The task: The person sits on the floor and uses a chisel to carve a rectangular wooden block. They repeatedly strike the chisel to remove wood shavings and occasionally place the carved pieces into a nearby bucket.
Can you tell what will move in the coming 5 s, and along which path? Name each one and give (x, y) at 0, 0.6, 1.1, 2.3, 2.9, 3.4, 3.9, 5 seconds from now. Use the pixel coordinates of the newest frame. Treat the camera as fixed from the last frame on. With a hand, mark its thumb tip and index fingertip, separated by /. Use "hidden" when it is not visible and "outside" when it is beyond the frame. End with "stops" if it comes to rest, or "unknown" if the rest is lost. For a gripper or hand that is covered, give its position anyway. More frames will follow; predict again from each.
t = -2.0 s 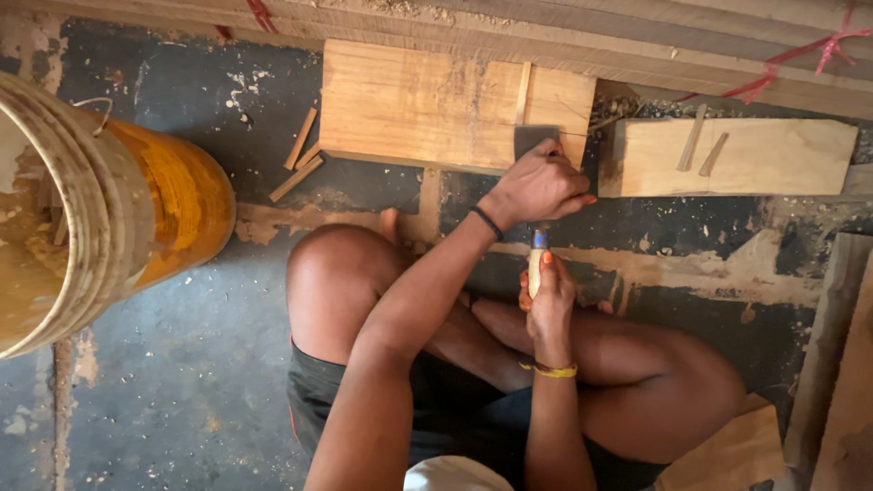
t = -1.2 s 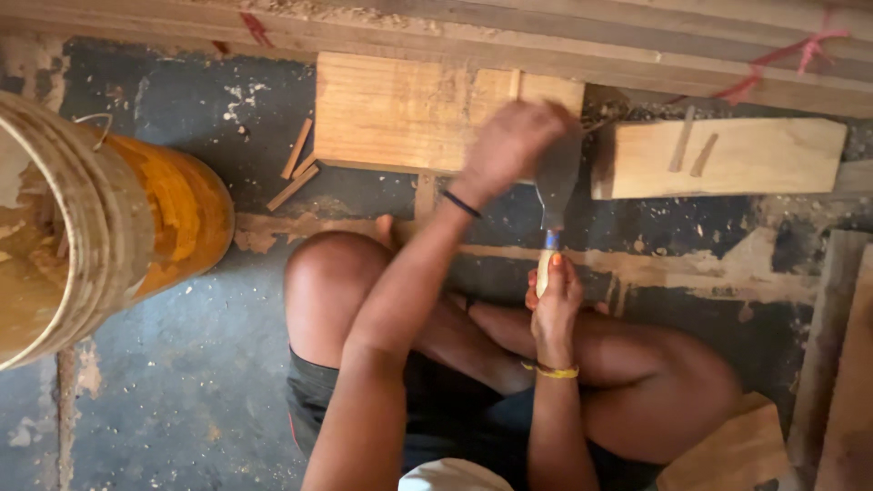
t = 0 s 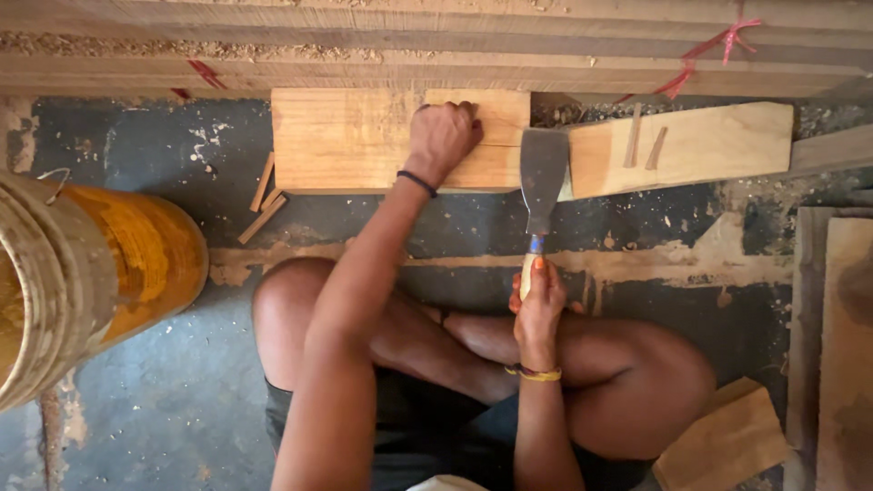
wide-blade chisel with wooden handle: (539, 214) (522, 216) (525, 222) (511, 225) (501, 223) (499, 202) (507, 168) (545, 199)
left hand: (478, 119)/(466, 119) (494, 93)/(463, 90) (488, 149)/(471, 103) (561, 225)/(540, 213) (552, 215)/(525, 207) (549, 194)/(522, 186) (561, 155)/(535, 151) (483, 161)/(475, 122)
right hand: (541, 260)/(527, 265) (527, 258)/(514, 268) (533, 261)/(518, 267) (529, 265)/(511, 274) (511, 264)/(498, 274) (504, 244)/(490, 261) (517, 208)/(500, 226) (551, 240)/(529, 246)

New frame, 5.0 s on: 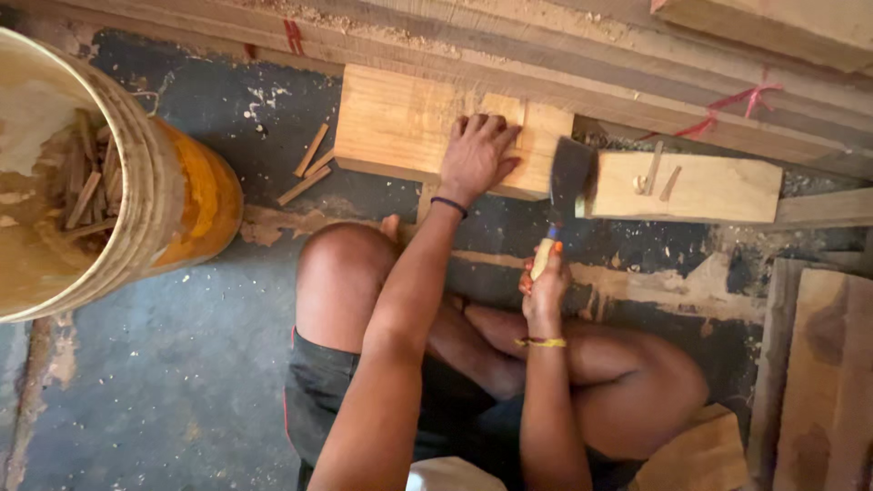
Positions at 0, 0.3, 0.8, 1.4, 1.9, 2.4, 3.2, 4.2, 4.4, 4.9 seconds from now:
wide-blade chisel with wooden handle: (561, 209) (556, 210) (551, 214) (540, 220) (534, 218) (527, 215) (525, 189) (556, 199) (549, 216) (539, 217)
left hand: (518, 162)/(518, 126) (521, 160)/(514, 130) (516, 147)/(506, 128) (589, 225)/(583, 197) (584, 216)/(561, 212) (574, 209)/(561, 201) (573, 184)/(558, 176) (608, 205)/(587, 199) (600, 221)/(578, 213) (589, 219)/(568, 214)
right hand: (562, 245)/(539, 250) (557, 244)/(537, 251) (555, 246)/(536, 256) (550, 256)/(530, 266) (546, 255)/(527, 264) (533, 252)/(519, 268) (526, 227)/(511, 239) (560, 238)/(537, 248) (556, 252)/(535, 260) (550, 251)/(531, 261)

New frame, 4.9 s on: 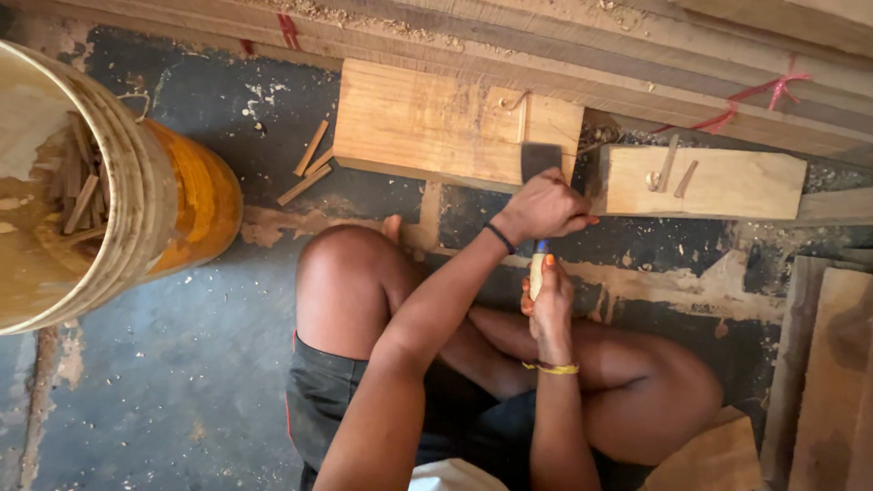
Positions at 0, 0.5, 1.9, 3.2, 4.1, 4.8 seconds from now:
wide-blade chisel with wooden handle: (542, 222) (535, 223) (532, 166) (549, 218) (540, 218) (529, 217)
left hand: (593, 225)/(572, 219) (587, 218)/(568, 212) (582, 165)/(575, 155) (513, 141)/(510, 121) (590, 217)/(575, 203) (568, 202)/(564, 198)
right hand: (553, 257)/(533, 267) (544, 258)/(526, 270) (535, 204)/(517, 214) (554, 251)/(535, 262) (550, 255)/(534, 267) (533, 252)/(518, 267)

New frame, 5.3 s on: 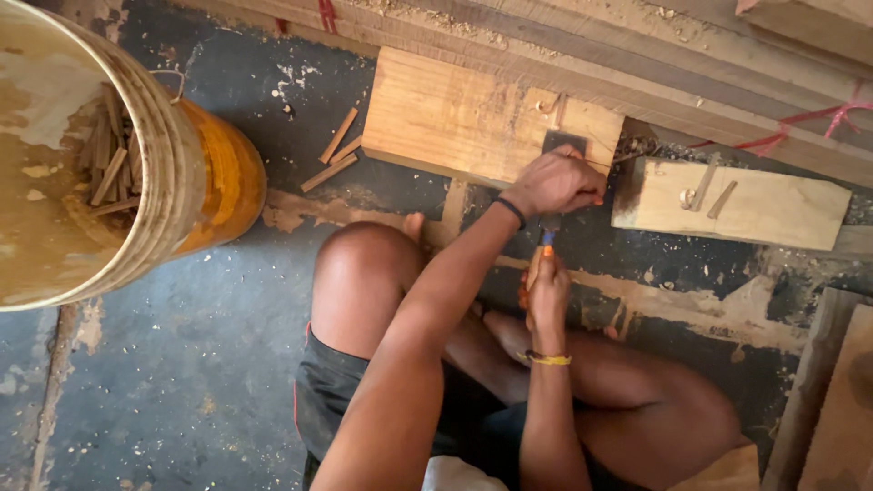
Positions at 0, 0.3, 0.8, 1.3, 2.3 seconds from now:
wide-blade chisel with wooden handle: (552, 210) (556, 198) (562, 180) (593, 193) (572, 218)
left hand: (597, 203)/(592, 197) (600, 189)/(594, 185) (612, 168)/(607, 163) (559, 161)/(554, 130) (548, 157)/(550, 121)
right hand: (551, 250)/(534, 262) (553, 237)/(534, 248) (558, 216)/(540, 232) (591, 233)/(562, 235) (571, 255)/(551, 263)

